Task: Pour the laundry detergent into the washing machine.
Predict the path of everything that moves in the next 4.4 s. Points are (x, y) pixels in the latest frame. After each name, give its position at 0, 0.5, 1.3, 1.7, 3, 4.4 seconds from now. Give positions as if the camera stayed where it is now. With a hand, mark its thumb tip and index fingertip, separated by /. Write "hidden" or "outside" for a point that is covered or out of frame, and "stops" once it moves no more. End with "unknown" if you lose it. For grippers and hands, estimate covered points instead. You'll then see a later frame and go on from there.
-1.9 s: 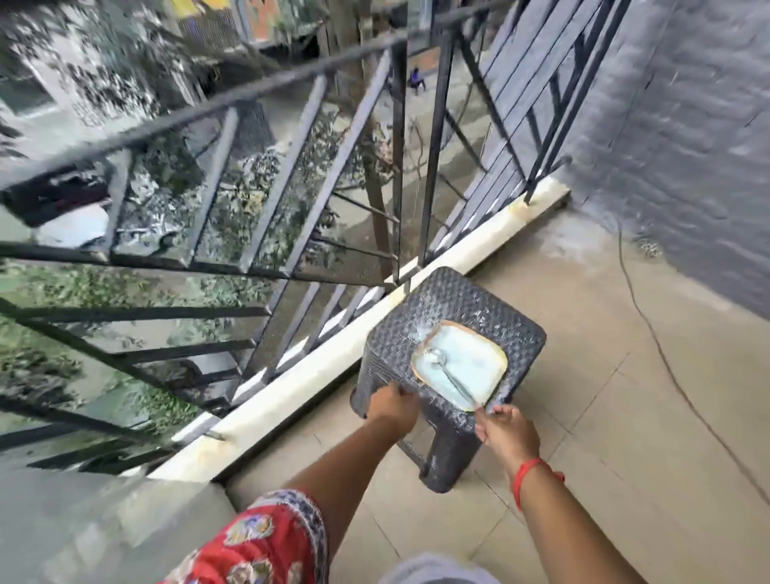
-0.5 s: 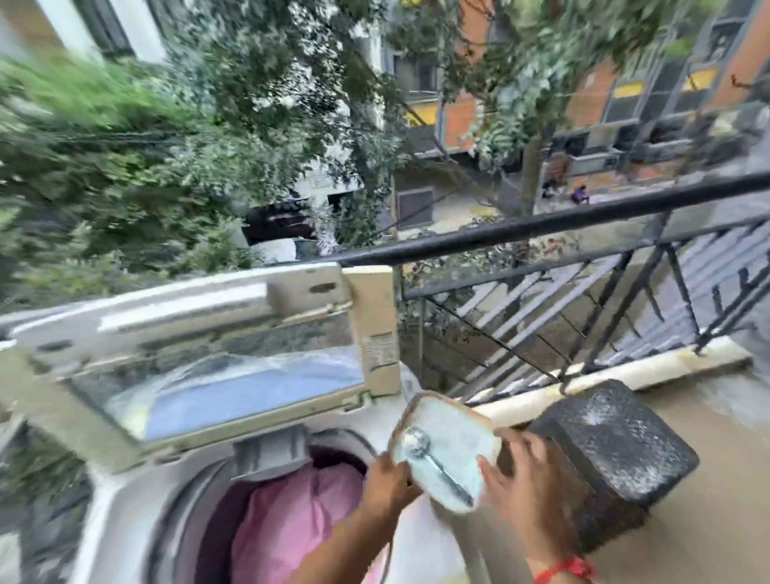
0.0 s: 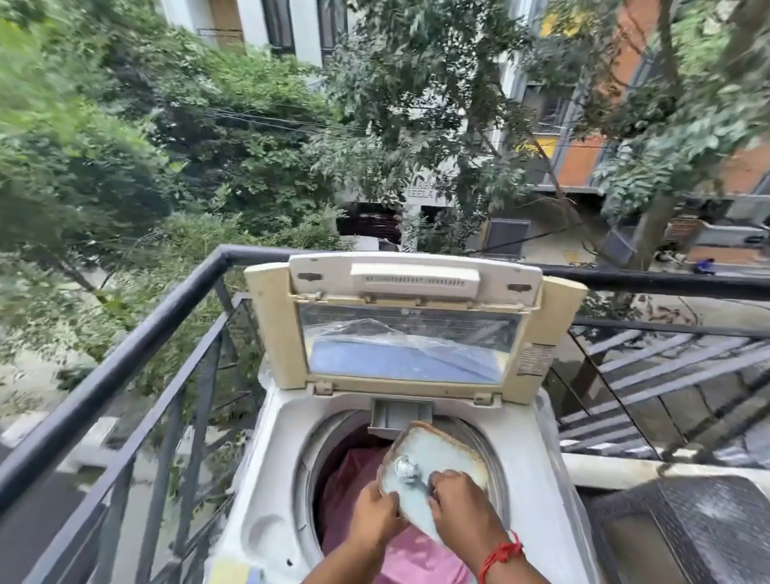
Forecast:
square detergent tub: (431, 472) (374, 477) (348, 471) (354, 457) (336, 472) outside
metal spoon: (416, 479) (380, 469) (362, 505) (326, 489) (403, 413) outside
left hand: (399, 508)/(413, 501) (368, 478)/(367, 487) (319, 505)/(327, 497) (326, 499)/(336, 500) (304, 502)/(317, 492) (714, 564)/(729, 571)
right hand: (434, 487)/(429, 489) (401, 483)/(391, 486) (371, 529)/(362, 527) (338, 506)/(335, 521) (424, 432)/(420, 434) outside

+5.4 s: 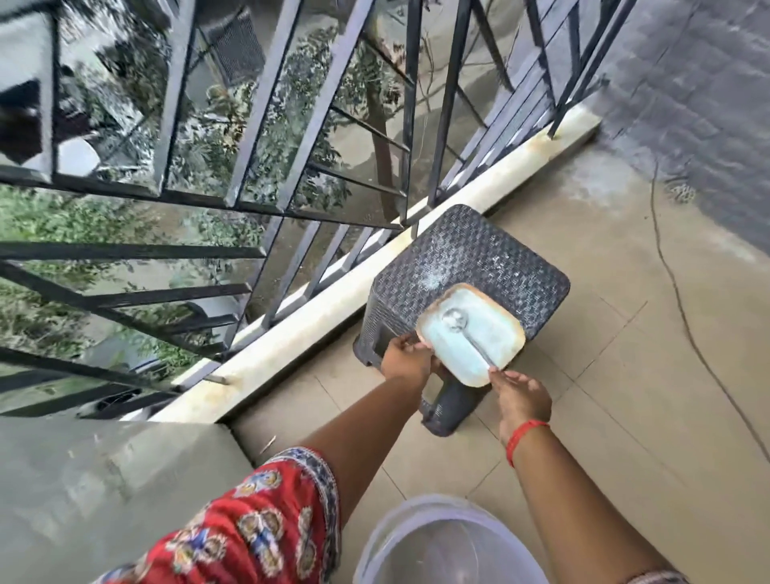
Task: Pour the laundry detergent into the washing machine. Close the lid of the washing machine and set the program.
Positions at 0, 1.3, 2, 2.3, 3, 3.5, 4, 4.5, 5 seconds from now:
square detergent tub: (470, 335) (473, 310) stops
metal spoon: (468, 336) (475, 313) stops

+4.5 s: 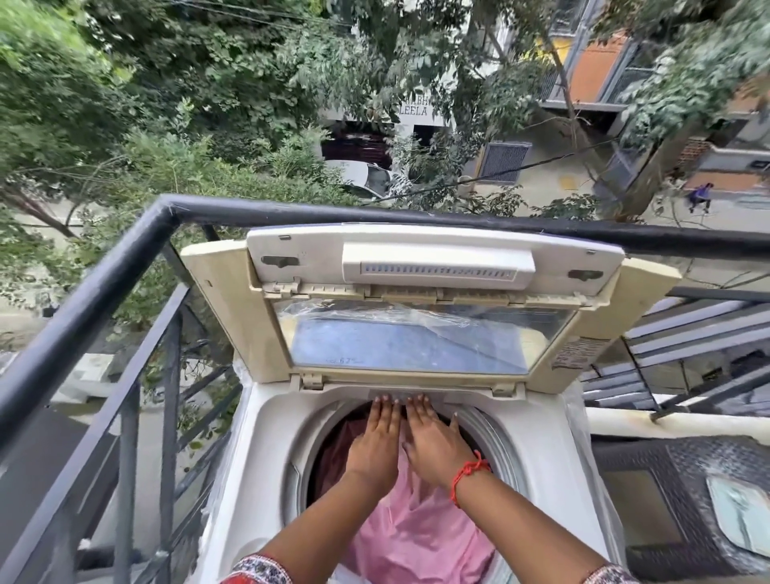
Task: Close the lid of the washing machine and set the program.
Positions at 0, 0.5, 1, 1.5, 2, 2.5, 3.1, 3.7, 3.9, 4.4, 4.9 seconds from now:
folding washing machine lid with window: (421, 315) (421, 315) (421, 315) (416, 321) (420, 359) (421, 444) (416, 500) (413, 507) (412, 505) (411, 504) (410, 514)
left hand: (386, 447)/(393, 396) (416, 440)/(413, 381) (425, 373)/(429, 320) (421, 279)/(405, 225) (429, 367)/(407, 302) (404, 564)/(412, 526) outside outside outside outside outside
right hand: (406, 436)/(409, 396) (423, 434)/(425, 380) (469, 357)/(465, 323) (464, 271)/(472, 225) (477, 371)/(489, 319) (499, 554)/(495, 530) outside outside outside outside outside

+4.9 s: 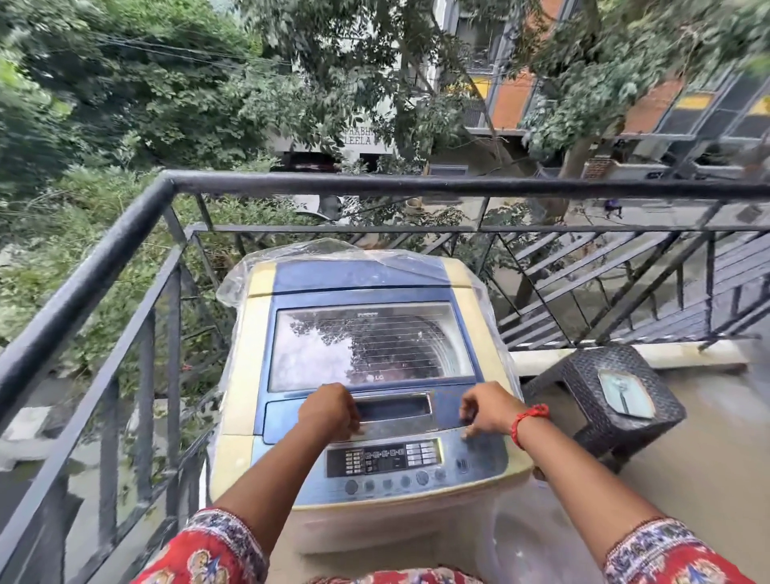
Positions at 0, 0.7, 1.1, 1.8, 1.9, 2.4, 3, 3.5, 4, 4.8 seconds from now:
left hand: (360, 435)/(356, 428) (369, 432)/(359, 420) (368, 432)/(359, 419) (367, 432)/(359, 421) (363, 434)/(359, 421) (366, 431)/(356, 424) (366, 428)/(356, 423) (371, 421)/(369, 410) (371, 406)/(380, 428) (362, 399)/(384, 417)
right hand: (463, 440)/(464, 423) (476, 455)/(477, 432) (472, 456)/(479, 432) (452, 444)/(453, 428) (453, 455)/(454, 433) (459, 471)/(457, 434) (460, 472)/(456, 432) (418, 401)/(411, 420) (406, 408)/(389, 427) (401, 405)/(386, 428)

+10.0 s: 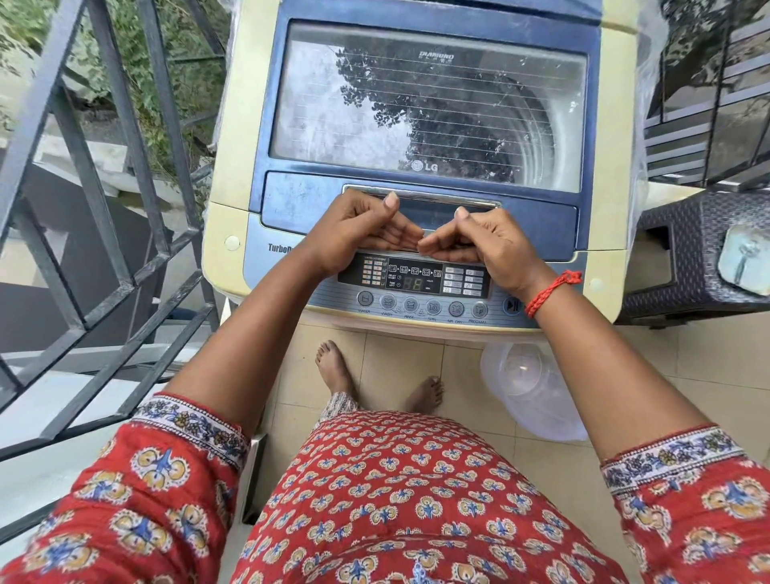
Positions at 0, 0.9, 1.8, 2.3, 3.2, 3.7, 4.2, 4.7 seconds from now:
left hand: (400, 193)/(423, 233) (403, 191)/(424, 233) (404, 194)/(423, 234) (398, 194)/(424, 232) (398, 196)/(421, 234) (397, 197)/(420, 233) (405, 197)/(422, 233) (420, 204)/(414, 240)

